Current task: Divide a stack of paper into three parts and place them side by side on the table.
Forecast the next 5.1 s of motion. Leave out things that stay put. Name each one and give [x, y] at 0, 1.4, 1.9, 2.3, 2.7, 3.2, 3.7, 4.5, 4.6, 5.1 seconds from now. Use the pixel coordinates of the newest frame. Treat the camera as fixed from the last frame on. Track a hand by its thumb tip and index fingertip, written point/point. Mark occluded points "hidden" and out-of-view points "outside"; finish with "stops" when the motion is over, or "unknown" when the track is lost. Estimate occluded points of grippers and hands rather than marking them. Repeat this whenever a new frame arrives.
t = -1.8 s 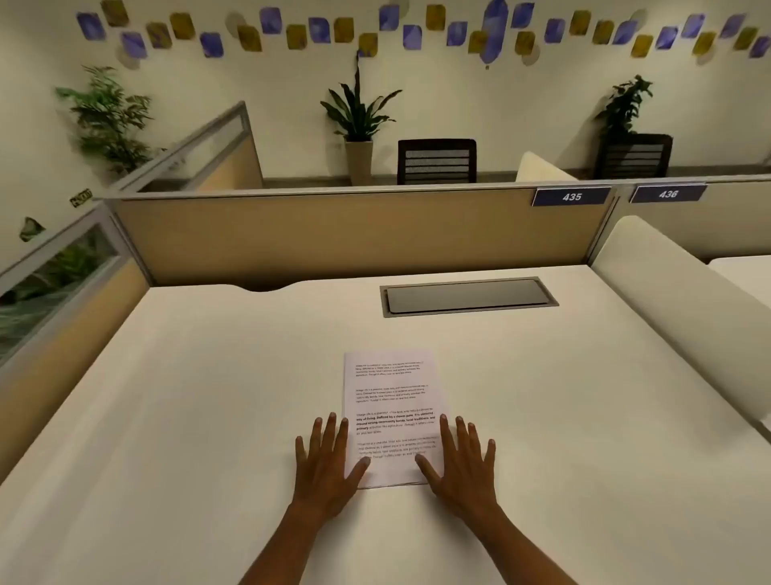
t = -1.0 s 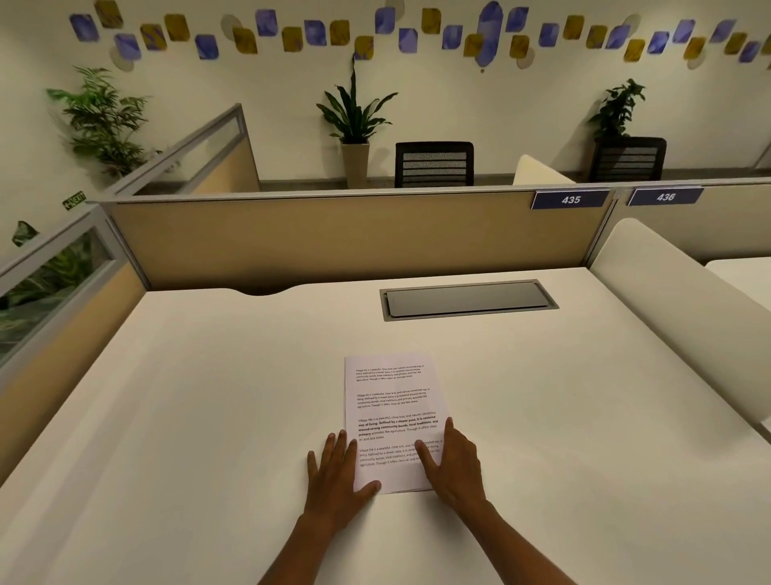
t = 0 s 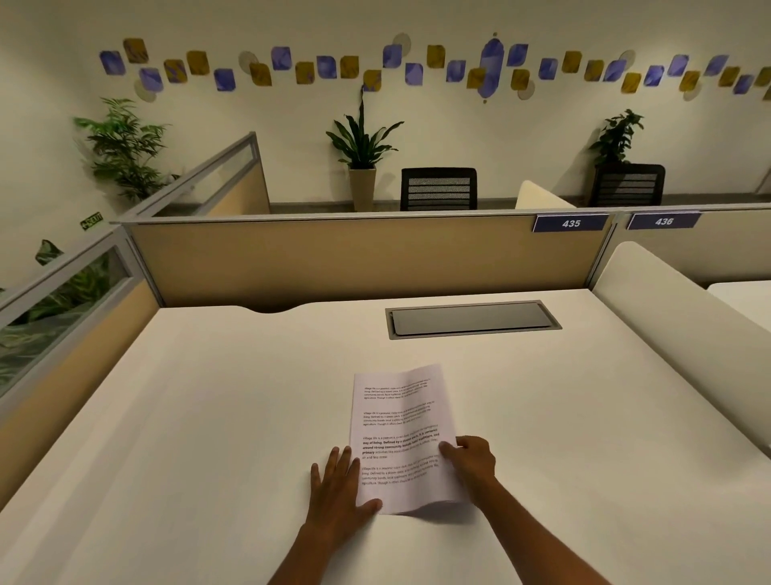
printed white paper sheet: [404, 438] [400, 414] [490, 405] [532, 413] [541, 428] stops
printed white paper sheet: hidden [333, 410] [382, 403] [387, 408] [403, 420] [413, 418] [436, 409] [405, 412] [407, 422] [408, 439]
printed white paper sheet: hidden hidden hidden hidden hidden hidden [367, 404] [288, 406] [279, 407] [261, 424]
left hand: [379, 496]/[355, 451] [330, 445]/[340, 445] [344, 429]/[351, 436] [351, 438]/[353, 440] [371, 451]/[373, 451] [383, 449]/[384, 449] [400, 442]/[399, 442] [245, 436]/[248, 438] [230, 440]/[234, 442] [205, 454]/[209, 453]
right hand: [439, 444]/[447, 447] [448, 439]/[439, 448] [534, 436]/[529, 438] [583, 441]/[579, 444] [599, 446]/[596, 445] [585, 428]/[593, 415] [487, 416]/[488, 416] [448, 421]/[446, 427] [448, 429]/[446, 439] [446, 441]/[455, 438]

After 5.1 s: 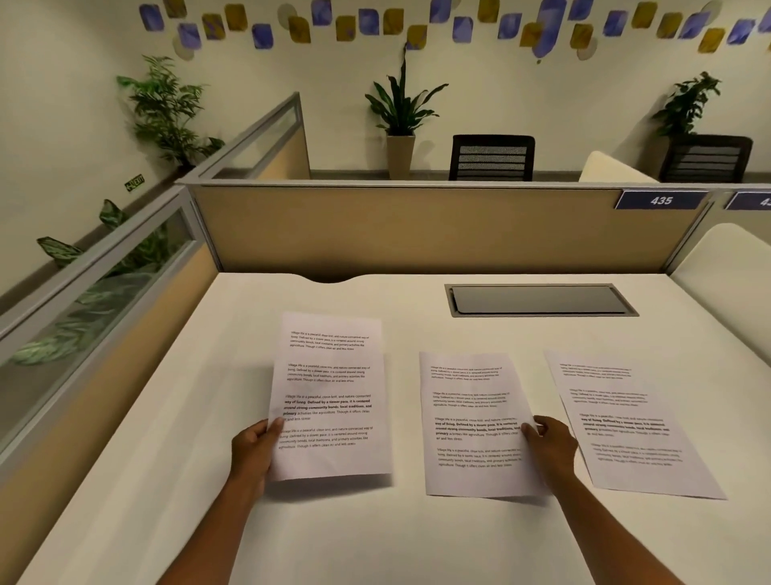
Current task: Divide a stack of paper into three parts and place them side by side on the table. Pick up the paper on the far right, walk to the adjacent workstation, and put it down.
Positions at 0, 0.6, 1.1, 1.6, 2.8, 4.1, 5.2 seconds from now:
printed white paper sheet: [625, 420] [625, 420] [625, 420] [625, 420] [625, 420] [720, 479] outside
printed white paper sheet: [330, 394] [333, 419] [337, 420] [324, 422] [324, 422] hidden hidden
left hand: [285, 421]/[287, 420] [286, 435]/[285, 438] [291, 419]/[279, 413] [452, 420]/[430, 376] [606, 472]/[583, 429] [661, 474]/[637, 431] outside
right hand: [524, 427]/[532, 424] [501, 434]/[514, 420] [515, 430]/[541, 415] [562, 444]/[597, 415] [672, 455]/[694, 433] outside outside

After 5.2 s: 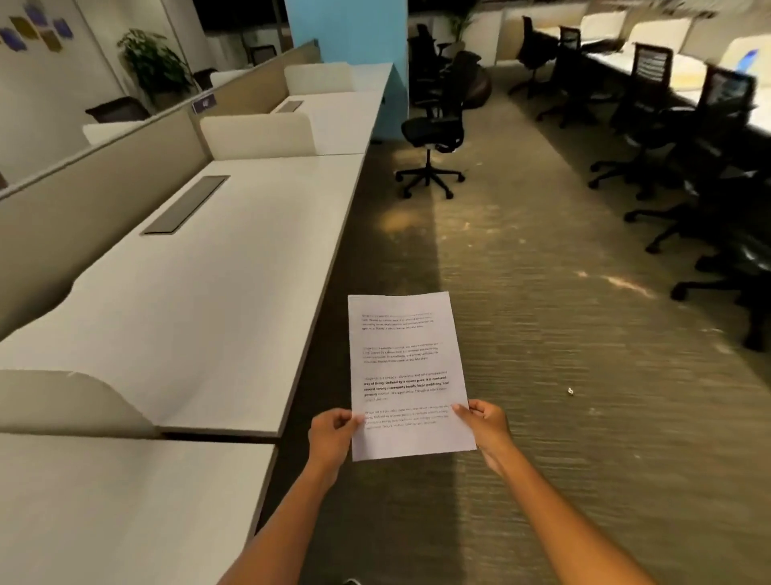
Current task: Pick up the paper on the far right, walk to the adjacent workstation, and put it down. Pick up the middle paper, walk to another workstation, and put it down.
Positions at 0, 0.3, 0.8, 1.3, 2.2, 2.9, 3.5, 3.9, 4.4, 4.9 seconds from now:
printed white paper sheet: [407, 374] [439, 333] [447, 242] [437, 202] [323, 187] [271, 202] stops
left hand: [362, 418]/[362, 422] [401, 367]/[402, 371] [414, 266]/[415, 268] [415, 224]/[415, 225] [319, 210]/[319, 215] [275, 222]/[273, 226] [275, 220]/[268, 226] [285, 221]/[263, 226] [278, 216]/[256, 221] [281, 225]/[259, 230]
right hand: [453, 409]/[454, 409] [481, 362]/[481, 362] [481, 266]/[483, 268] [469, 216]/[468, 218] [353, 189]/[352, 189] [292, 196]/[291, 198] [285, 196]/[283, 197] [285, 203]/[275, 203] [279, 199]/[269, 199] [277, 207]/[260, 206]

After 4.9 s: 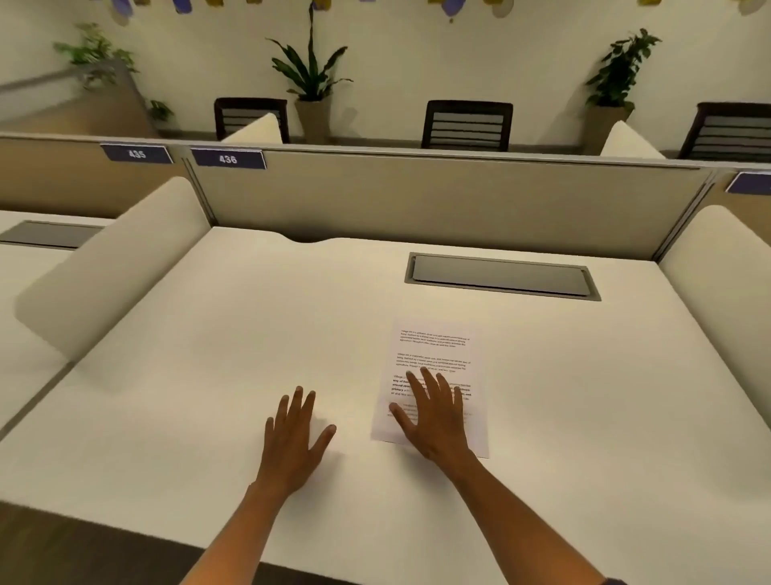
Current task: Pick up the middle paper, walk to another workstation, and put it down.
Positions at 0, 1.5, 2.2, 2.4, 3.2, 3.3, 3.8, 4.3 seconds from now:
left hand: [329, 426]/[309, 390] outside outside outside outside outside outside outside
right hand: [395, 405]/[411, 373] outside outside outside outside outside outside outside

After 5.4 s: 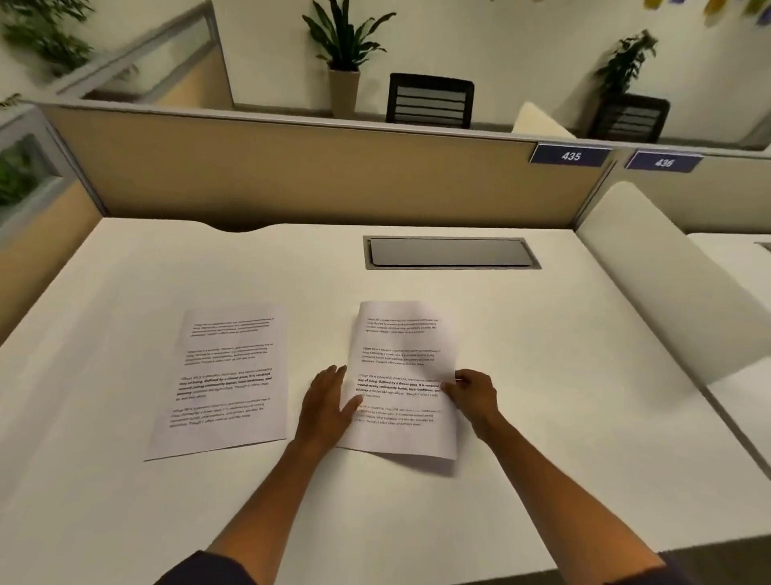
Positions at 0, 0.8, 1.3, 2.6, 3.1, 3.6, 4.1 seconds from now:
printed white paper sheet: [402, 378] [653, 477] outside outside outside outside outside
left hand: [358, 395]/[340, 365] [598, 468]/[598, 474] outside outside outside outside outside
right hand: [443, 386]/[443, 385] [724, 522]/[720, 518] outside outside outside outside outside

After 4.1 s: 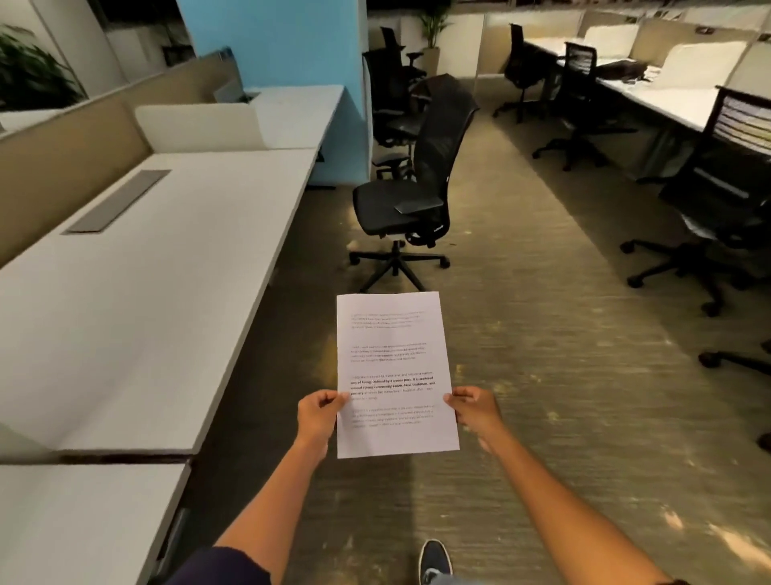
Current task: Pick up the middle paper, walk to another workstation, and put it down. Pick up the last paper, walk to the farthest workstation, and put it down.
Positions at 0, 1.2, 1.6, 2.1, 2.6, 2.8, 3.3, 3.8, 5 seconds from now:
printed white paper sheet: [394, 373] [317, 207] [251, 214] [201, 229] [193, 235] stops
left hand: [347, 397]/[349, 402] [291, 213]/[293, 215] [234, 217]/[237, 219] [191, 223]/[191, 227] [187, 231]/[177, 237] [191, 230]/[170, 236] [212, 232]/[184, 236] [203, 226]/[176, 232] [229, 350]/[196, 389]
right hand: [446, 401]/[446, 399] [346, 200]/[344, 198] [277, 193]/[277, 195] [222, 196]/[219, 198] [214, 200]/[212, 202] [211, 199]/[210, 199] [218, 212]/[207, 208] [208, 198]/[198, 193] [210, 332]/[159, 330]

